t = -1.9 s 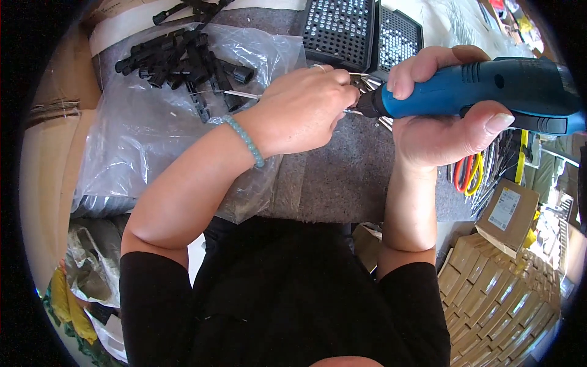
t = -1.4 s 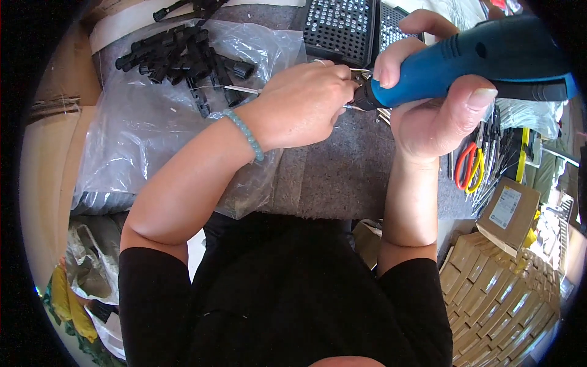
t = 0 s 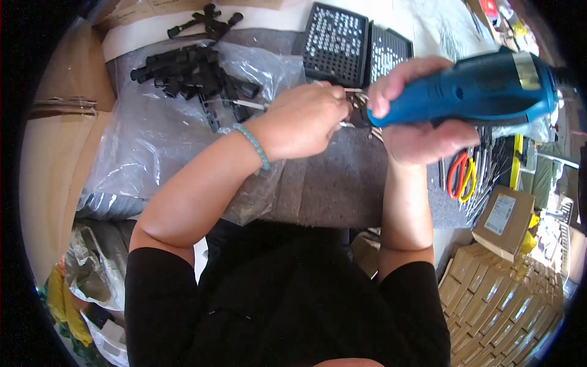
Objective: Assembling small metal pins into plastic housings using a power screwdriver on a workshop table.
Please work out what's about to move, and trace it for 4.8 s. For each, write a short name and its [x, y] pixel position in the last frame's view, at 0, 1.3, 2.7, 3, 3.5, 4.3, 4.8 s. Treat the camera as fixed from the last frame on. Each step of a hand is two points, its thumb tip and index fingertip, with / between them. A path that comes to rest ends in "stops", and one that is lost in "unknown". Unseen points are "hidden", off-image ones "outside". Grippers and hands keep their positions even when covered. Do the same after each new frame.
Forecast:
blue electric screwdriver: [459, 92] outside [482, 54] [473, 107] [449, 103] [444, 100] [449, 92]
left hand: [331, 125]/[341, 114] [334, 134]/[333, 126] [352, 90]/[348, 77] [336, 131]/[334, 119] [334, 123]/[335, 114] [334, 123]/[334, 114] [333, 119]/[327, 114]
right hand: [468, 141]/[418, 60] outside unknown

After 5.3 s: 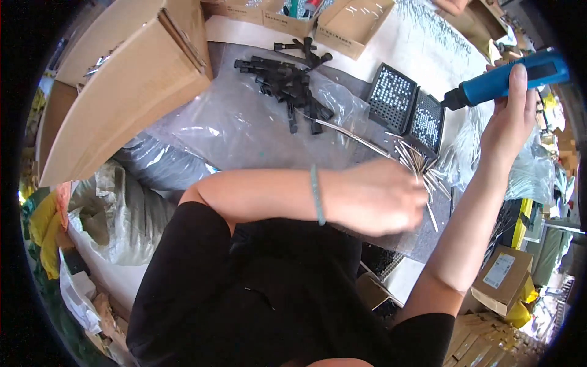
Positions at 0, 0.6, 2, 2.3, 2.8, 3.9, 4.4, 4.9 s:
blue electric screwdriver: [503, 81] [508, 104] [508, 104] [508, 104] [508, 104] [508, 104] [508, 104] hidden
metal rod with twin strips and wire: [362, 140] [367, 125] [372, 191] [367, 194] [377, 189] [380, 197] [379, 195] [377, 174]
black plastic housing: hidden hidden [317, 124] [320, 126] [336, 149] [347, 157] [354, 163] [353, 154]
left hand: [402, 215]/[394, 206] [320, 103]/[324, 96] [312, 133]/[329, 128] [313, 134]/[332, 129] [338, 161]/[350, 145] [349, 174]/[365, 130] [353, 180]/[372, 135] [361, 166]/[377, 158]
right hand: [518, 66]/[510, 60] [360, 134]/[362, 120] [366, 200]/[371, 181] [362, 202]/[365, 182] [374, 194]/[378, 185] [377, 201]/[368, 193] [375, 201]/[371, 191] [374, 179]/[377, 170]

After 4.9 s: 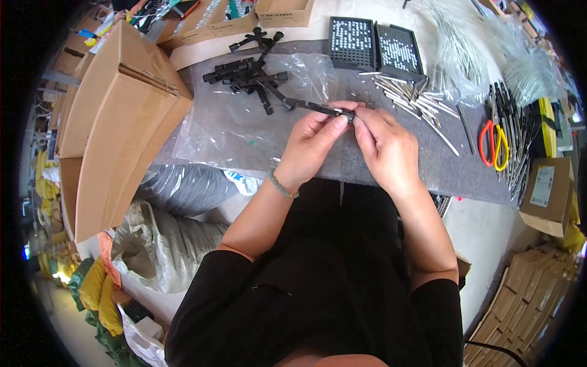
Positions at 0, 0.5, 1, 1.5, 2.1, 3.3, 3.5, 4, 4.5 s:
metal rod with twin strips and wire: [356, 117] [352, 119] [349, 125] [345, 124] stops
black plastic housing: [325, 109] [327, 108] [329, 106] [328, 106] [326, 108] [321, 101] [321, 100] [316, 101] [316, 100]
right hand: [357, 124]/[357, 115] [354, 131]/[359, 115] [351, 136]/[345, 129] [348, 134]/[344, 125] [346, 133]/[338, 126] [348, 131]/[344, 121] [345, 137]/[342, 128] [342, 130]/[349, 115] [345, 135]/[356, 126]

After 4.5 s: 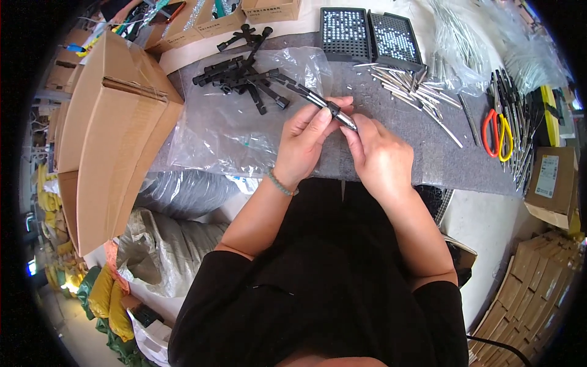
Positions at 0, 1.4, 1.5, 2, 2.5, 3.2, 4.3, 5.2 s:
black plastic housing: hidden hidden hidden hidden hidden [293, 97] [343, 115] [321, 110]
twin metal strips with wire: hidden hidden hidden hidden hidden hidden [369, 87] [349, 85]
left hand: [323, 112]/[341, 101] [365, 152]/[366, 131] [377, 167]/[377, 144] [240, 85]/[239, 76] [244, 82]/[243, 75] [278, 93]/[283, 83] [362, 84]/[373, 83] [340, 82]/[351, 78]
right hand: [342, 131]/[353, 120] [517, 125]/[523, 117] [518, 131]/[521, 122] [449, 93]/[447, 75] [461, 66]/[466, 62] [466, 51]/[466, 55] [389, 107]/[384, 103] [371, 103]/[372, 96]

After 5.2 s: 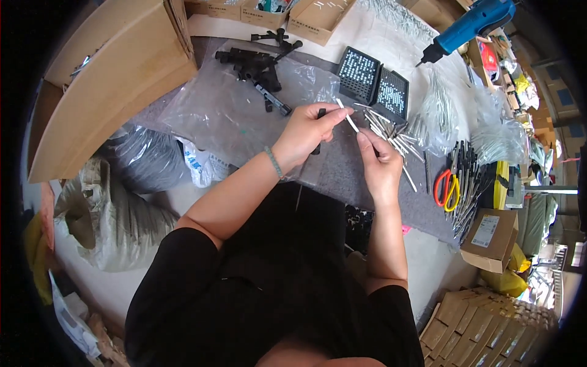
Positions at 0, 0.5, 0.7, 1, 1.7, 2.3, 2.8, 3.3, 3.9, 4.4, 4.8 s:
black plastic housing: [319, 129] [313, 117] [312, 112] [314, 117] [328, 106] [327, 104] [327, 115] [335, 132] [331, 119] stops
twin metal strips with wire: [349, 117] [347, 144] [340, 150] [336, 146] [350, 140] [339, 119] [336, 124] [340, 138] [341, 129] [340, 134] [331, 126]
left hand: [345, 113]/[352, 113] [297, 91]/[328, 87] [290, 88]/[325, 82] [302, 88]/[323, 83] [338, 125]/[343, 100] [341, 125]/[348, 116] [338, 129]/[345, 124] [343, 145]/[347, 138] [337, 129]/[345, 128] [337, 134]/[345, 134] [338, 134]/[346, 134]
right hand: [359, 137]/[360, 133] [359, 165]/[362, 160] [352, 171]/[355, 167] [347, 163]/[351, 159] [360, 158]/[364, 154] [348, 140]/[350, 133] [345, 141]/[347, 138] [338, 151]/[349, 128] [349, 152]/[354, 139] [348, 152]/[353, 144] [350, 151]/[347, 148]

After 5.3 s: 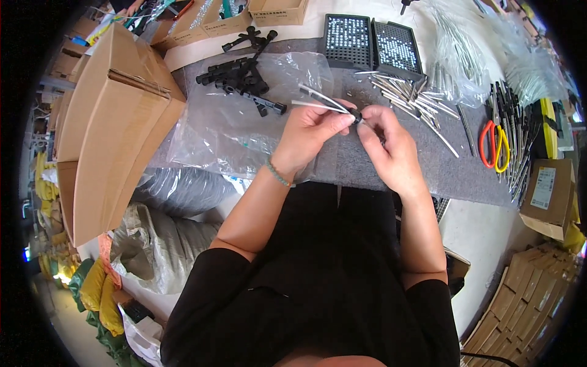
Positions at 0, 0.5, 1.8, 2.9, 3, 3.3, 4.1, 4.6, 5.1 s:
black plastic housing: [330, 103] [324, 108] [344, 106] [463, 155] [467, 158] [448, 157] [418, 146] [414, 148] [393, 162]
twin metal strips with wire: [326, 107] [322, 105] [341, 106] [468, 128] [472, 131] [440, 132] [394, 114] [388, 114] [356, 134]
long silver metal tube: [442, 139] [442, 139] [442, 139] [437, 133] [435, 126] [384, 105] [324, 106] [325, 112] [294, 100]
left hand: [344, 117]/[351, 106] [336, 110]/[346, 107] [324, 100]/[327, 95] [414, 125]/[417, 122] [411, 121]/[415, 118] [354, 107]/[358, 93] [300, 105]/[308, 97] [333, 106]/[308, 112] [289, 90]/[299, 101]
right hand: [363, 128]/[363, 118] [360, 124]/[361, 116] [366, 125]/[372, 108] [461, 140]/[456, 137] [466, 142]/[460, 139] [445, 153]/[443, 149] [407, 138]/[407, 133] [402, 137]/[403, 132] [376, 156]/[378, 148]

